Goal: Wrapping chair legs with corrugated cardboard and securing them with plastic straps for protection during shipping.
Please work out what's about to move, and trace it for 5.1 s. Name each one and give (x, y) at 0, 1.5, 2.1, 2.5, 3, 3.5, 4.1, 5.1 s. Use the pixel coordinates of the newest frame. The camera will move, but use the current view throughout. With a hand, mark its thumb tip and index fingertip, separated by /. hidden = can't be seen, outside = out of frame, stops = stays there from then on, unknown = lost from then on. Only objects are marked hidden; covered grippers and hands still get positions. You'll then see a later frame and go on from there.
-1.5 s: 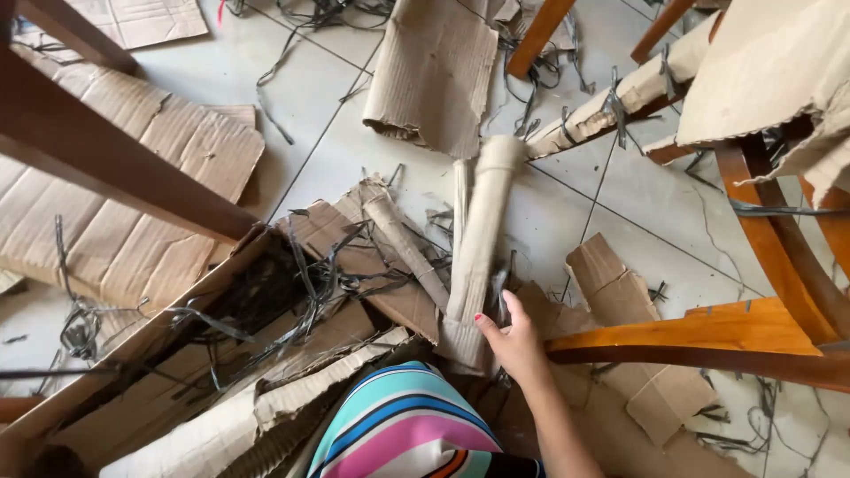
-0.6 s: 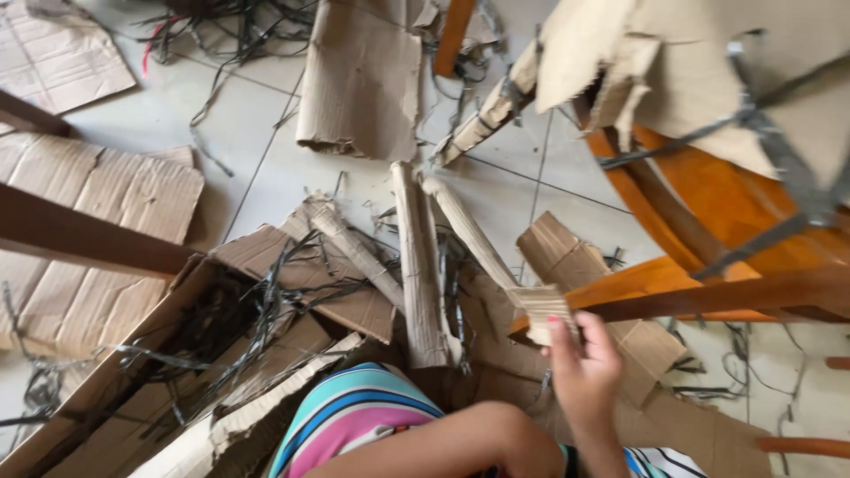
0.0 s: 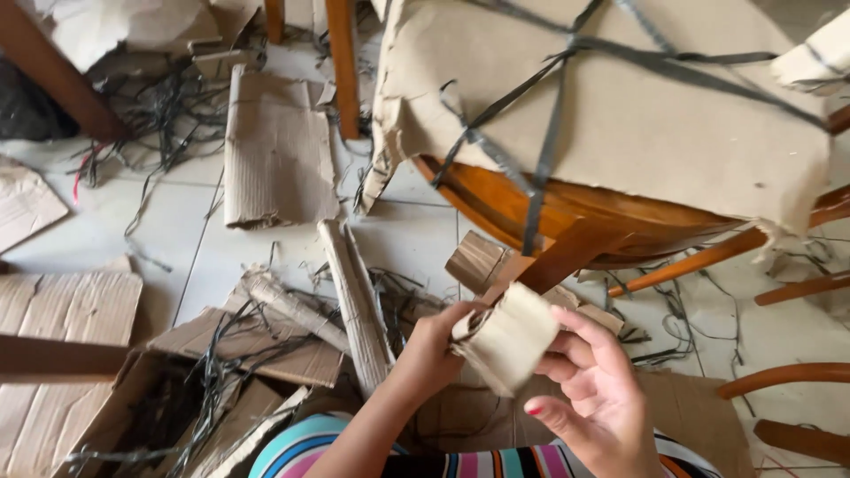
folded corrugated cardboard sleeve: (505, 339) (527, 315) (499, 318) (499, 318) (499, 318) (499, 318) (499, 318) (522, 306)
short dark plastic strap: hidden hidden (418, 385) (424, 370) (431, 348) (435, 347) (473, 338) (558, 333)
left hand: (460, 344)/(488, 313) (507, 345)/(479, 288) (440, 321)/(443, 294) (426, 314)/(436, 287) (402, 337)/(435, 335) (427, 336)/(444, 334) (454, 328)/(447, 282) (517, 289)/(507, 283)
right hand: (534, 404)/(557, 311) (544, 342)/(557, 353) (424, 380)/(423, 369) (421, 382)/(420, 363) (432, 380)/(435, 359) (424, 383)/(431, 355) (502, 396)/(481, 391) (599, 381)/(591, 381)

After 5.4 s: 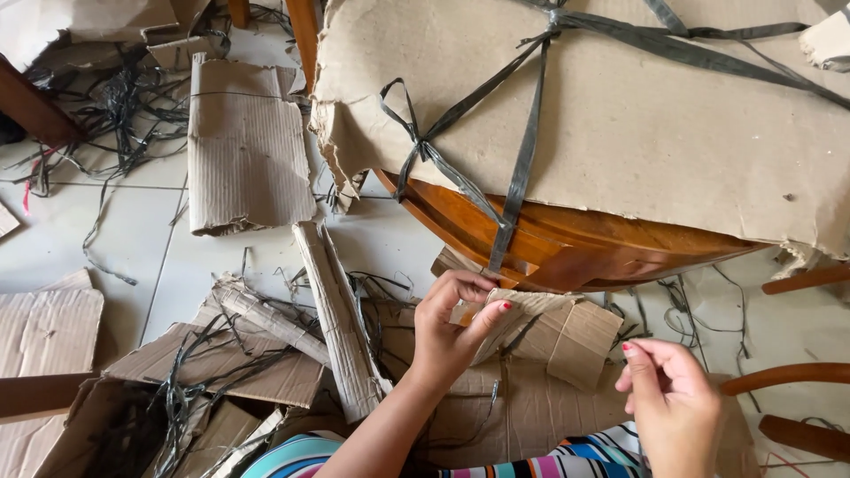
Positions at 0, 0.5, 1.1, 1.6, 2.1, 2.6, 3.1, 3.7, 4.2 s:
folded corrugated cardboard sleeve: (511, 316) (513, 315) (502, 312) (499, 313) (509, 307) (527, 299) (529, 291) (530, 291) (534, 297)
short dark plastic strap: (551, 339) (536, 303) (535, 300) (521, 296) (523, 304) (531, 306) (552, 323) (541, 320) (558, 326)
left hand: (504, 303)/(483, 306) (504, 302)/(483, 303) (493, 292)/(494, 260) (506, 291)/(492, 275) (493, 297)/(500, 298) (507, 308)/(512, 306) (525, 307)/(543, 300) (528, 322)/(534, 313) (513, 308)/(537, 314)
right hand: (633, 350)/(627, 348) (563, 301)/(568, 296) (545, 303)/(569, 328) (535, 298)/(545, 282) (545, 297)/(582, 314) (561, 303)/(589, 301) (575, 324)/(571, 313) (541, 329)/(548, 313) (558, 338)/(593, 323)

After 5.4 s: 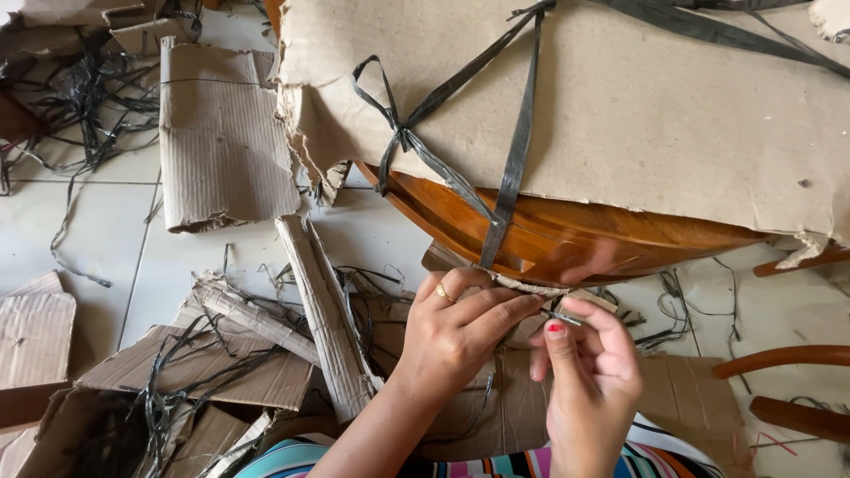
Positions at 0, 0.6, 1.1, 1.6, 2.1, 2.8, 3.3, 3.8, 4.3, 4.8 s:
short dark plastic strap: (556, 313) (550, 327) (558, 320) (554, 313) (550, 307) (520, 295) (519, 298) (528, 306) (523, 304) (515, 312)
left hand: (520, 306)/(535, 296) (519, 298)/(522, 297) (526, 300)/(538, 296) (534, 308)/(545, 298) (517, 298)/(549, 297) (507, 299)/(484, 284) (535, 317)/(538, 312) (522, 329)/(526, 339) (539, 326)/(536, 310) (521, 326)/(519, 321)
right hand: (558, 323)/(564, 305) (565, 347)/(566, 341) (565, 353)/(565, 336) (531, 337)/(530, 329) (551, 316)/(555, 316) (556, 295)/(544, 295) (553, 308)/(541, 305) (554, 310)/(545, 309) (552, 308)/(540, 311) (545, 313)/(538, 313)

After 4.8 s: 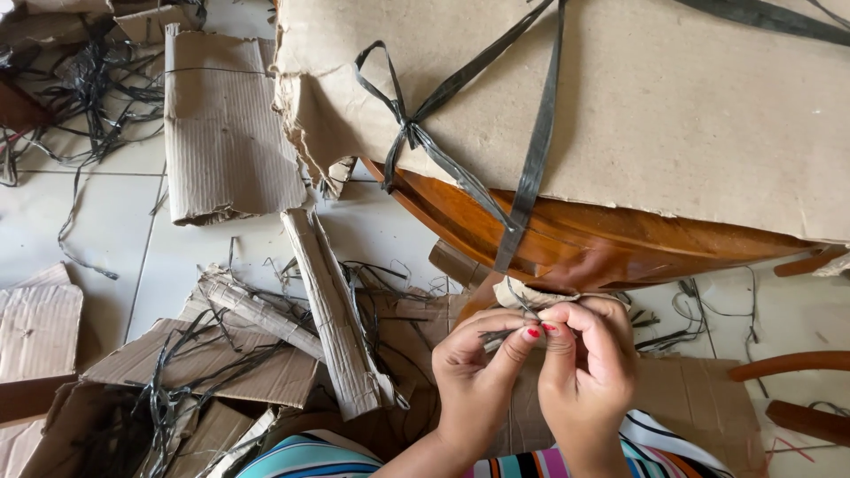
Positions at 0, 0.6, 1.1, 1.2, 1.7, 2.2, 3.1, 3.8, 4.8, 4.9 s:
short dark plastic strap: (527, 315) (545, 316) (550, 319) (552, 319) (549, 310) (568, 329) (568, 317) (563, 314) (556, 298) (557, 301)
left hand: (533, 330)/(532, 325) (548, 319)/(545, 323) (534, 326)/(547, 337) (535, 323)/(551, 336) (528, 303)/(549, 298) (545, 302)/(569, 308) (544, 310)/(569, 309) (540, 311)/(570, 307) (543, 306)/(544, 297) (539, 305)/(539, 308)
right hand: (560, 317)/(551, 316) (579, 308)/(595, 320) (577, 302)/(601, 333) (579, 298)/(602, 333) (572, 295)/(586, 331) (556, 317)/(592, 330) (565, 336)/(576, 358) (577, 318)/(580, 316) (588, 302)/(578, 302) (584, 305)/(574, 306)

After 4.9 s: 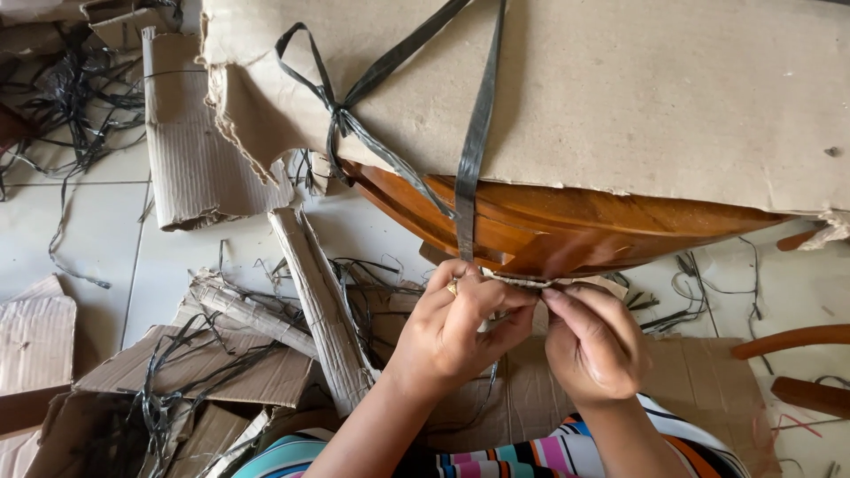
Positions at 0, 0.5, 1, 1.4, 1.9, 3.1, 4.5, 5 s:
left hand: (515, 294)/(512, 297) (519, 297)/(499, 310) (519, 311)/(500, 284) (520, 310)/(469, 293) (522, 323)/(472, 316) (463, 320)/(451, 318) (457, 311)/(453, 299) (408, 317)/(404, 293)
right hand: (563, 292)/(552, 293) (547, 298)/(545, 299) (543, 315)/(539, 299) (537, 310)/(538, 306) (544, 306)/(538, 315) (496, 330)/(518, 325) (475, 338)/(494, 337) (427, 390)/(446, 395)

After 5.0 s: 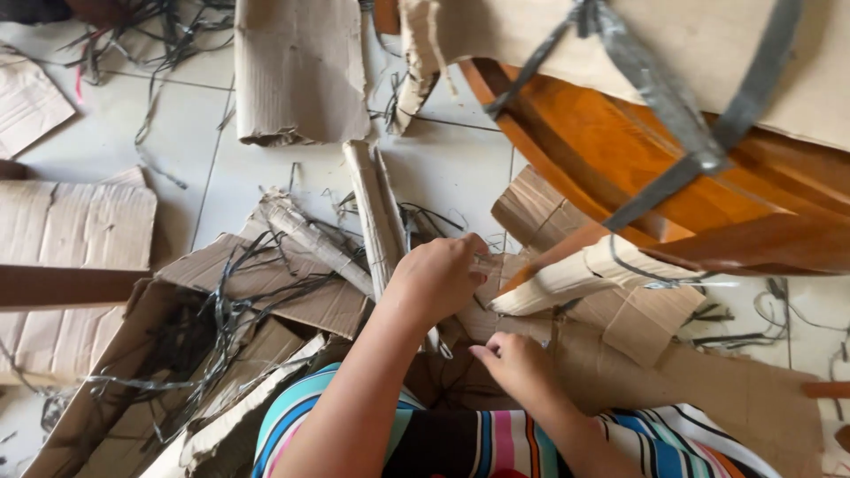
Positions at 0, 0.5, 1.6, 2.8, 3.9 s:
short dark plastic strap: (478, 304) (507, 322) (596, 295) (536, 254) (623, 298)
left hand: (480, 275)/(478, 250) (505, 330)/(521, 323) (515, 276)/(524, 247) (509, 265)/(510, 265) (596, 309)/(601, 305)
right hand: (472, 351)/(489, 359) (513, 349)/(514, 359) (689, 313)/(687, 296) (615, 278)/(610, 267) (594, 338)/(602, 311)

